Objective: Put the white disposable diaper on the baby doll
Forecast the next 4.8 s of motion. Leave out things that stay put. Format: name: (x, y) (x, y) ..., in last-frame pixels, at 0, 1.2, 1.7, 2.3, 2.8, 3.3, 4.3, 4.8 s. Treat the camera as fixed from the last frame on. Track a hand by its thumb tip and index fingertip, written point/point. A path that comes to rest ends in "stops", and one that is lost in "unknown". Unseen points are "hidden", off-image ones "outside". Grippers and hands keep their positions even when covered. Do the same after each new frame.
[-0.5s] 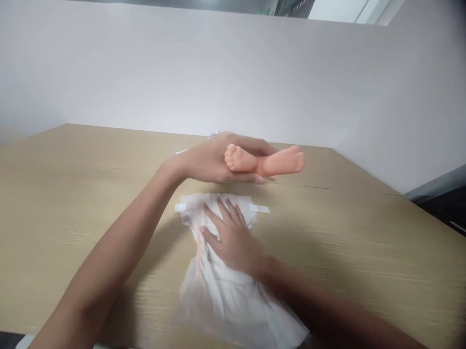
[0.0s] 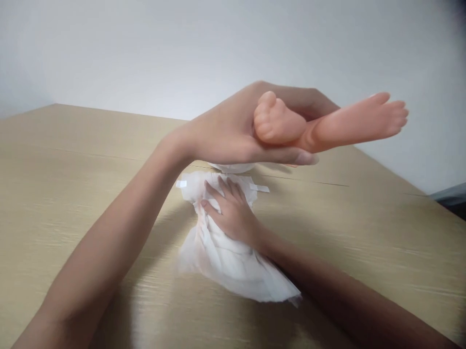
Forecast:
white disposable diaper: (227, 238) (230, 220) (230, 220) (230, 220) (230, 220) (233, 214) (238, 198) (233, 189)
baby doll in white outfit: (280, 131) (285, 147) (242, 162) (232, 161) (231, 164) (232, 163) (230, 181) (230, 181)
left hand: (310, 161)/(343, 135) (315, 172)/(344, 150) (292, 241)/(313, 216) (201, 231)/(213, 223) (200, 231)/(211, 219) (201, 237)/(205, 209) (208, 239)/(209, 209) (226, 160)/(210, 170)
right hand: (205, 203)/(205, 183) (277, 205)/(275, 192) (271, 213)/(275, 179) (281, 237)/(267, 236) (282, 243)/(259, 232) (271, 233)/(256, 225) (264, 175)/(268, 188) (264, 166)/(257, 179)

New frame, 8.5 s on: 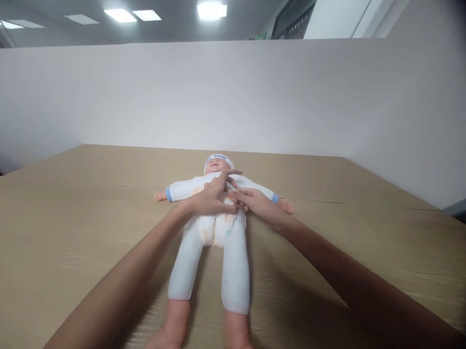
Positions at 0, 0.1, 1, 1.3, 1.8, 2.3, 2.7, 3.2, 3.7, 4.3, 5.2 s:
white disposable diaper: (215, 223) (215, 221) (212, 214) (213, 215) (213, 214) (213, 214) (213, 215) (216, 219) stops
left hand: (233, 208)/(243, 174) (236, 203)/(243, 176) (182, 195)/(186, 199) (185, 196)/(184, 210) (180, 216)/(180, 209) (179, 212)/(179, 208) (177, 212)/(174, 214) (183, 212)/(175, 211) (183, 211)/(177, 208) (177, 210)/(176, 210) (177, 202)/(176, 202)
right hand: (226, 189)/(240, 203) (227, 187)/(239, 201) (237, 209)/(225, 202) (237, 208)/(225, 202) (237, 208)/(226, 203) (237, 209)/(227, 203) (236, 206)/(227, 203) (185, 204)/(186, 209) (184, 205)/(186, 209) (186, 205)/(186, 212) (189, 200)/(178, 199)

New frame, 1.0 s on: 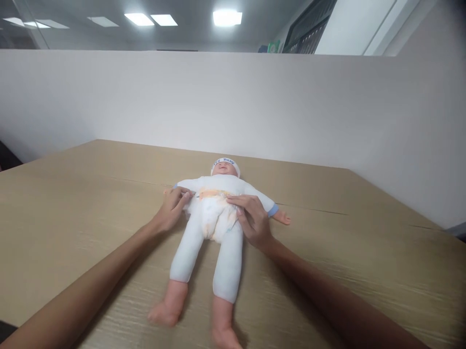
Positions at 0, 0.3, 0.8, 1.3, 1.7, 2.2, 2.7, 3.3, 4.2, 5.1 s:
left hand: (189, 193)/(192, 198) (191, 195)/(189, 207) (185, 212)/(185, 206) (184, 209)/(184, 205) (183, 209)/(180, 211) (188, 209)/(181, 207) (188, 208)/(183, 206) (183, 207)/(182, 207) (184, 199)/(182, 199) (180, 196)/(178, 200)
right hand: (239, 210)/(228, 202) (238, 209)/(228, 203) (238, 209)/(229, 203) (239, 209)/(230, 203) (238, 207)/(229, 204) (191, 202)/(191, 206) (190, 203)/(191, 207) (191, 203)/(191, 209) (194, 199)/(184, 197) (191, 200)/(183, 194)

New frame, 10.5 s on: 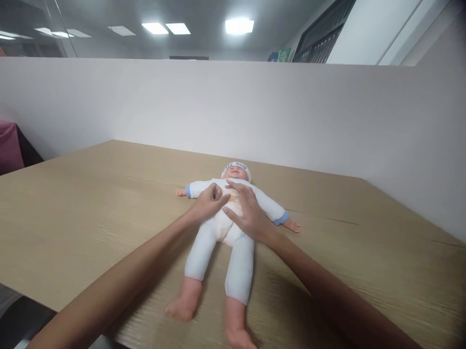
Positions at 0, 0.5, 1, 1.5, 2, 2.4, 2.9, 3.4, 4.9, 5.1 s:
white disposable diaper: (227, 215) (230, 217) (231, 216) (231, 219) (231, 220) (231, 222) stops
left hand: (230, 193)/(216, 197) (224, 242)/(217, 248) (223, 239)/(215, 244) (221, 238)/(218, 240) (221, 236)/(214, 228) (222, 239)/(212, 229) (221, 237)/(210, 232) (222, 238)/(214, 234) (220, 231)/(213, 228) (219, 228)/(213, 227)
right hand: (225, 206)/(227, 183) (227, 274)/(225, 279) (235, 247)/(239, 250) (239, 245)/(240, 244) (240, 240)/(255, 232) (242, 245)/(249, 243) (237, 248)/(244, 249) (239, 248)/(247, 248) (245, 243)/(247, 246) (242, 242)/(242, 240)

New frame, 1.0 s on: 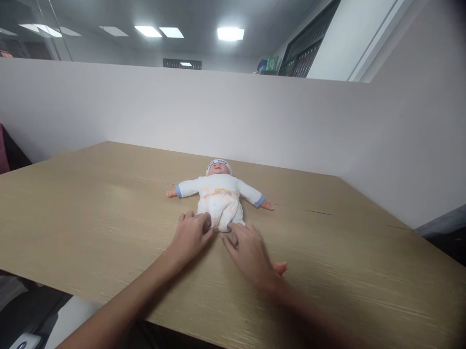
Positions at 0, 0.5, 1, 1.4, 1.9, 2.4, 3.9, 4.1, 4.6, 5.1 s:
left hand: (214, 228)/(207, 232) (212, 225)/(209, 228) (212, 224)/(205, 218) (212, 227)/(204, 220) (212, 225)/(203, 223) (213, 226)/(206, 224) (211, 220)/(205, 219) (210, 217)/(205, 217) (210, 217)/(203, 216) (214, 233)/(206, 218)
right hand: (224, 234)/(228, 236) (227, 231)/(228, 231) (228, 228)/(241, 221) (230, 232)/(236, 230) (226, 235)/(232, 235) (227, 235)/(234, 235) (232, 229)/(234, 232) (229, 229)/(230, 229) (234, 225)/(233, 227) unknown

